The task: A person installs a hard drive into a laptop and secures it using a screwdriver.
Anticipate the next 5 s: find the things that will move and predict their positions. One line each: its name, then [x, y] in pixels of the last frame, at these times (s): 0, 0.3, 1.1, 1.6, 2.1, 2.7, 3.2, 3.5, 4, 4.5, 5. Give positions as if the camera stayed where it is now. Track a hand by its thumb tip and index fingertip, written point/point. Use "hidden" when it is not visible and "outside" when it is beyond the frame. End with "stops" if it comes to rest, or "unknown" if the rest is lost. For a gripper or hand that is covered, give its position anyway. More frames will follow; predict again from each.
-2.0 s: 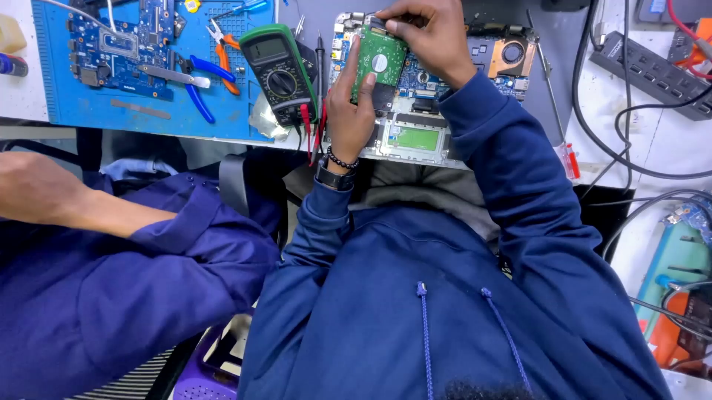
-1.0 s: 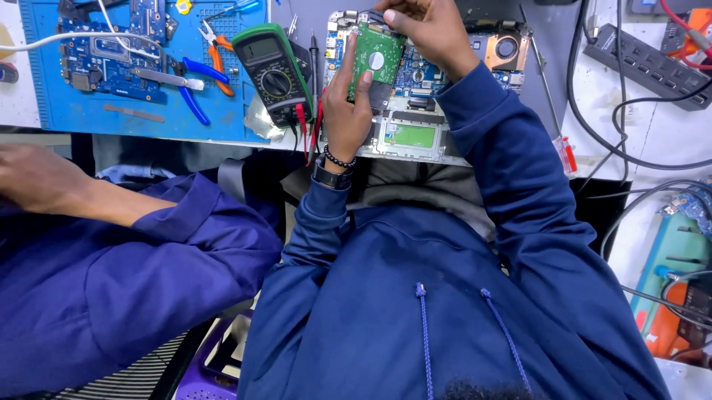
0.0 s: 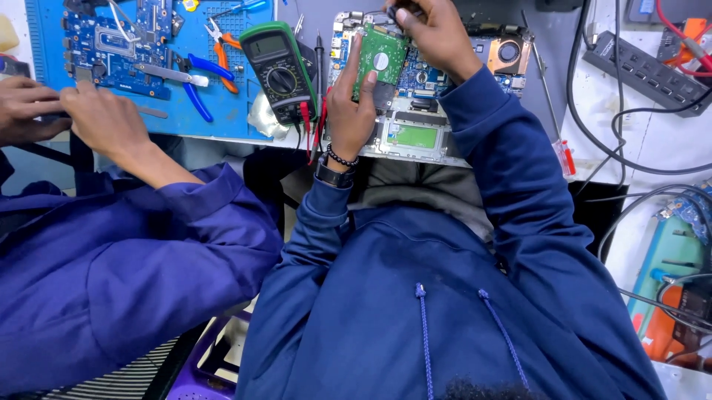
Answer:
laptop hard drive: [378, 67] [377, 68] [370, 68] [386, 83] [364, 74] [362, 67] [368, 72] stops
black SATA connector cable: [396, 10] [396, 11] [397, 8] [397, 8] [400, 17] [398, 12] [383, 24] [389, 31] stops
left hand: [373, 74]/[357, 38] [372, 75]/[356, 39] [372, 80]/[354, 39] [352, 92]/[405, 76] [332, 70]/[370, 59] [357, 69]/[354, 63] [365, 75]/[346, 63] stops
right hand: [399, 11]/[388, 7] [399, 9]/[391, 4] [397, 13]/outside [401, 1]/[395, 5] [404, 1]/[403, 16] [398, 14]/[391, 6] [386, 22]/[383, 15] stops

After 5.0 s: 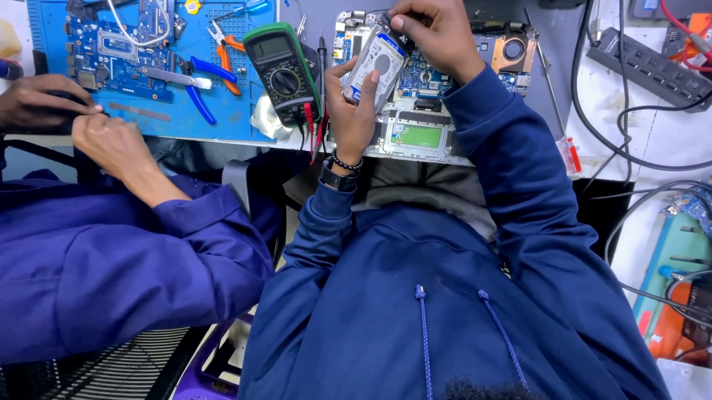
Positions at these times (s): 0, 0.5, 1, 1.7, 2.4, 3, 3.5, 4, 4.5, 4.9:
laptop hard drive: [377, 69] [378, 70] [379, 71] [378, 71] [375, 71] [367, 71] [367, 71] [364, 77] [372, 84] [373, 84]
left hand: [373, 75]/[354, 63] [375, 76]/[357, 63] [376, 78]/[358, 68] [374, 77]/[358, 66] [370, 76]/[354, 65] [358, 77]/[341, 69] [359, 78]/[342, 69] [360, 83]/[343, 80] [363, 102]/[345, 103] [365, 103]/[346, 104]

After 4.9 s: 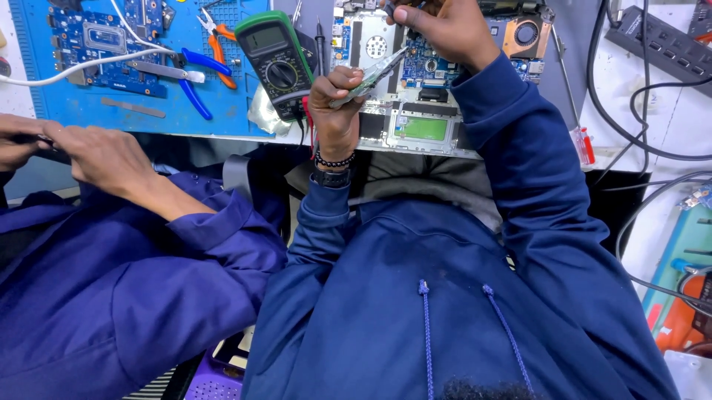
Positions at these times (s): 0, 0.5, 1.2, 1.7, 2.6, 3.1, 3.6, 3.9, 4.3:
laptop hard drive: [372, 76] [363, 73] [372, 90] [365, 113] [364, 20] [351, 27] [356, 27] stops
black SATA connector cable: [392, 10] [390, 10] outside outside [389, 8] [388, 23] stops
left hand: [363, 96]/[343, 98] [353, 93]/[333, 80] [319, 90]/[373, 54] [312, 101]/[370, 56] [401, 39]/outside [368, 32]/[336, 0] [374, 31]/[354, 11] [377, 28]/[360, 8] [385, 28]/outside
right hand: [397, 16]/outside [396, 21]/outside outside outside [391, 6]/outside [385, 26]/[389, 14] [385, 34]/[389, 21] stops

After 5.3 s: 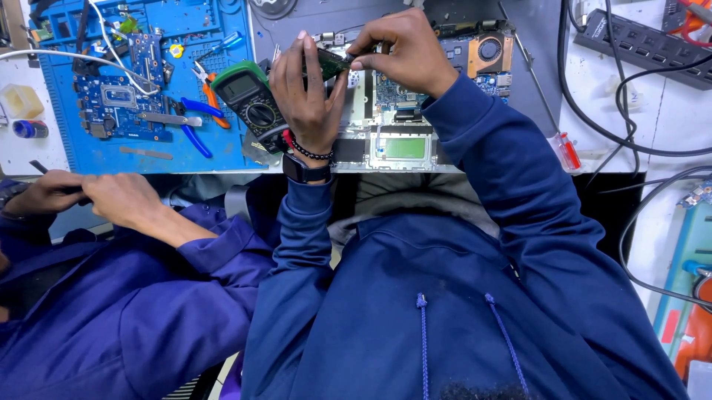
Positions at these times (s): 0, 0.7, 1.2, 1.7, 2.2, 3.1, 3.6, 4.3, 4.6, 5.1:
laptop hard drive: [324, 63] [324, 64] [325, 64] [329, 65] [337, 89] [338, 107] [350, 108] [349, 102] stops
black SATA connector cable: [352, 59] [351, 61] [352, 59] [357, 36] [358, 37] [358, 27] [350, 42] stops
left hand: [347, 59]/[309, 43] [347, 60]/[308, 45] [347, 61]/[311, 44] [344, 62]/[313, 45] [357, 89]/[322, 47] [322, 65]/[342, 64] [310, 75]/[352, 71] [348, 83]/[336, 69] [349, 85]/[338, 71] [342, 81]/[336, 70]
right hand: [345, 65]/[352, 52] [346, 67]/[352, 54] [348, 62]/[352, 53] [354, 40]/[354, 28] [362, 42]/[351, 38] [357, 39]/[351, 17] [351, 46]/[350, 42] stops

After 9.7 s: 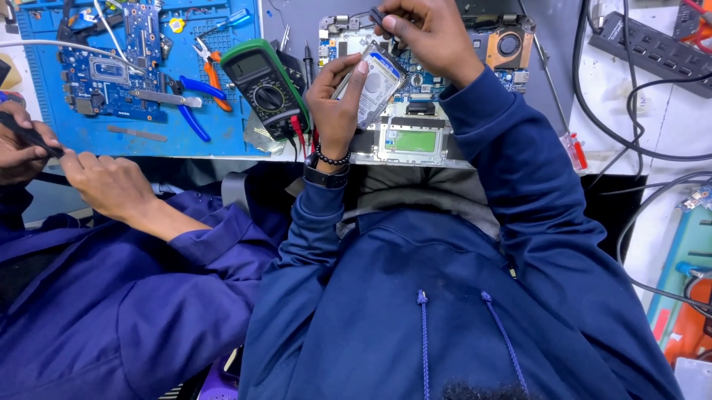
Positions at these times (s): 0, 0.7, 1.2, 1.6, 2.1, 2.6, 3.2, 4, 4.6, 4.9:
laptop hard drive: [370, 87] [370, 86] [371, 86] [371, 85] [354, 83] [329, 94] [355, 101] [359, 63] [361, 70] [361, 70]
black SATA connector cable: [377, 18] [374, 23] [372, 28] [371, 32] [378, 25] [380, 16] [375, 27] [386, 15] [381, 40] [381, 38]
left hand: [365, 68]/[359, 58] [364, 67]/[359, 58] [364, 67]/[360, 57] [364, 66]/[360, 57] [336, 68]/[329, 58] [297, 90]/[279, 57] [385, 126]/[314, 62] [361, 76]/[344, 47] [360, 78]/[352, 57] [360, 77]/[352, 60]
right hand: [385, 20]/[378, 12] [384, 23]/[377, 16] [379, 27]/[375, 22] [377, 30]/[374, 28] [385, 24]/[382, 21] [385, 20]/[383, 10] [379, 32]/[379, 22] [388, 9]/[384, 19] [390, 30]/[384, 41] [389, 29]/[384, 40]

